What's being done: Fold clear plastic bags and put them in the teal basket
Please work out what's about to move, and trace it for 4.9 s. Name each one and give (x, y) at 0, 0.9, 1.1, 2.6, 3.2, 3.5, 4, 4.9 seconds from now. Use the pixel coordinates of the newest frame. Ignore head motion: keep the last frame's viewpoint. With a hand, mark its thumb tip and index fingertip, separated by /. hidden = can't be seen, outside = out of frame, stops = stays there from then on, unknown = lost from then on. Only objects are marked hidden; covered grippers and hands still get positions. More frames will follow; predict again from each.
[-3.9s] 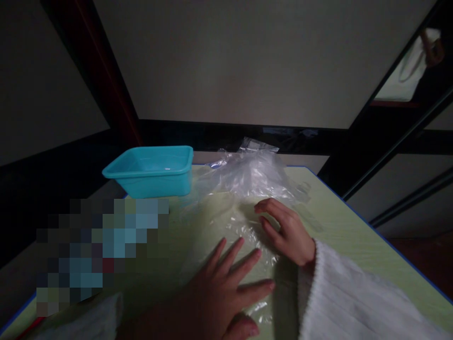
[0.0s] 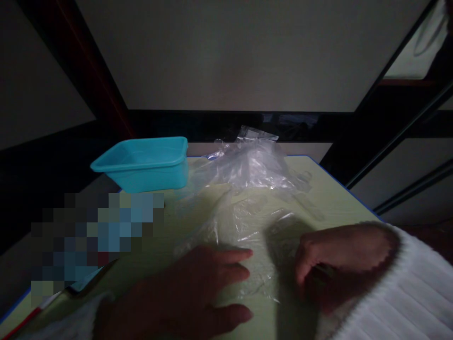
left hand: (247, 311)/(250, 282) (267, 327)/(270, 291) (271, 326)/(276, 279) (225, 239)/(225, 210) (226, 236)/(232, 211) (236, 254)/(240, 220) (237, 274)/(237, 223) (230, 271)/(230, 214)
right hand: (317, 312)/(310, 326) (229, 246)/(214, 232) (232, 240)/(222, 218) (251, 215)/(251, 194) (246, 231)/(237, 207) (239, 256)/(230, 219) (265, 286)/(239, 219) (277, 313)/(239, 223)

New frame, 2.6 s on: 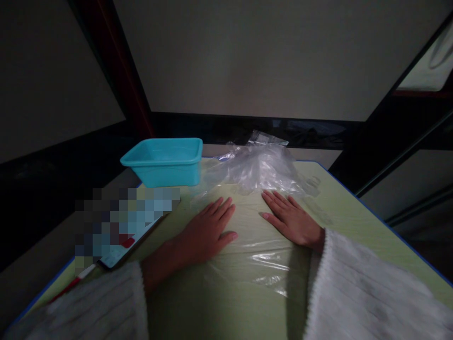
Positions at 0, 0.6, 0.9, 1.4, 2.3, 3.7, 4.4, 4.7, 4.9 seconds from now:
clear plastic bag: (253, 247) (252, 245) (252, 246) (253, 248) (252, 245) (252, 247) (257, 251) (260, 259) (260, 260)
left hand: (235, 235)/(235, 208) (237, 231)/(242, 208) (246, 248)/(249, 218) (246, 267)/(247, 221) (239, 264)/(240, 212) (272, 327)/(283, 266) (243, 258)/(251, 223) (252, 283)/(260, 237) (251, 282)/(261, 237)
right hand: (260, 214)/(259, 195) (256, 228)/(248, 206) (249, 250)/(240, 216) (273, 280)/(249, 218) (283, 304)/(249, 221) (272, 267)/(249, 228) (272, 247)/(254, 210) (261, 242)/(248, 212) (263, 228)/(253, 203)

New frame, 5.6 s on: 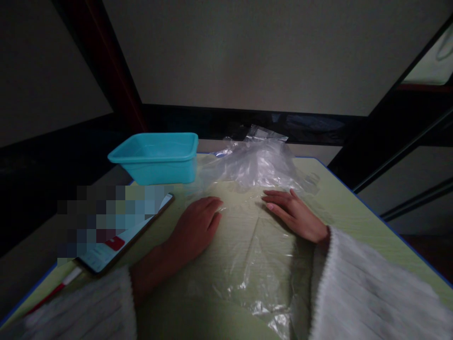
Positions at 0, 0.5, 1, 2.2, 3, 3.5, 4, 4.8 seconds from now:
left hand: (218, 213)/(224, 206) (211, 208)/(218, 205) (211, 207)/(218, 206) (210, 207)/(220, 208) (206, 214)/(214, 219) (208, 210)/(217, 211) (202, 208)/(215, 202) (240, 248)/(237, 215)
right hand: (264, 204)/(258, 202) (264, 207)/(258, 203) (268, 200)/(264, 195) (280, 210)/(274, 198) (281, 244)/(265, 239) (258, 269)/(239, 221) (262, 271)/(242, 218) (266, 278)/(244, 226)

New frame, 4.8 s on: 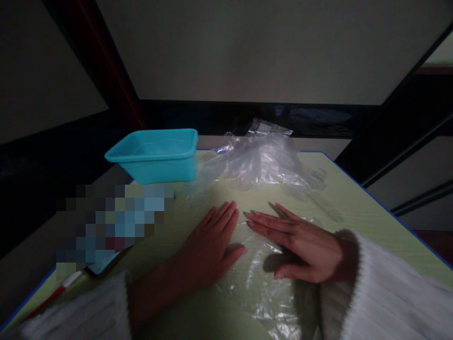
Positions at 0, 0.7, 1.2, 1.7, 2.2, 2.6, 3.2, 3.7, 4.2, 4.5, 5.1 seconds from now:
clear plastic bag: (256, 264) (256, 266) (257, 251) (256, 250) (262, 250) (263, 251) (268, 251) (271, 247) (270, 243) (267, 240) (267, 239)
left hand: (243, 249)/(240, 214) (242, 249)/(240, 214) (234, 233)/(231, 202) (242, 246)/(249, 217) (254, 300)/(268, 261) (253, 304)/(266, 258) (255, 306)/(269, 259) (257, 305)/(263, 284) (255, 295)/(270, 269) (254, 292)/(273, 254) (260, 320)/(277, 276)
right hand: (272, 281)/(247, 225) (275, 270)/(253, 219) (277, 239)/(262, 209) (276, 268)/(271, 258) (279, 325)/(285, 280) (290, 331)/(283, 275) (290, 329)/(303, 303) unknown

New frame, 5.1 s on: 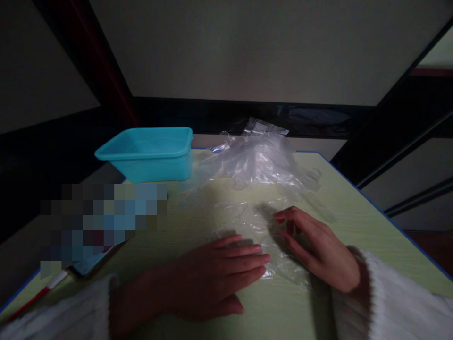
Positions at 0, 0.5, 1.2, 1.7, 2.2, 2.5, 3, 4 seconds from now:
left hand: (248, 321)/(267, 277) (246, 319)/(267, 280) (248, 327)/(267, 284) (247, 328)/(266, 285) (248, 328)/(268, 284) (250, 328)/(270, 272) (230, 240)/(230, 210) (231, 242)/(227, 210)
right hand: (285, 231)/(274, 224) (284, 233)/(273, 226) (277, 240)/(268, 242) (276, 242)/(266, 243) (276, 242)/(265, 243) (276, 241)/(266, 243) (276, 242)/(265, 240) (264, 273)/(255, 219)

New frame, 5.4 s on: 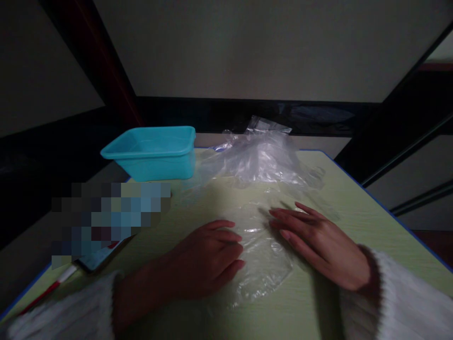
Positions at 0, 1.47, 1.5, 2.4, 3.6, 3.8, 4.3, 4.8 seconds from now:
clear plastic bag: (253, 253) (253, 272) (253, 272) (254, 270) (259, 275) (253, 275) (255, 266) (253, 265)
left hand: (245, 259)/(242, 261) (229, 231)/(238, 223) (226, 226)/(234, 219) (244, 272)/(251, 227) (249, 288)/(255, 224) (236, 255)/(250, 225) (237, 284)/(252, 232) (236, 326)/(251, 232)
right hand: (282, 233)/(266, 225) (278, 226)/(263, 217) (278, 224)/(264, 217) (266, 259)/(251, 216) (266, 270)/(250, 220) (270, 258)/(252, 220) (271, 277)/(250, 233) (271, 280)/(250, 234)

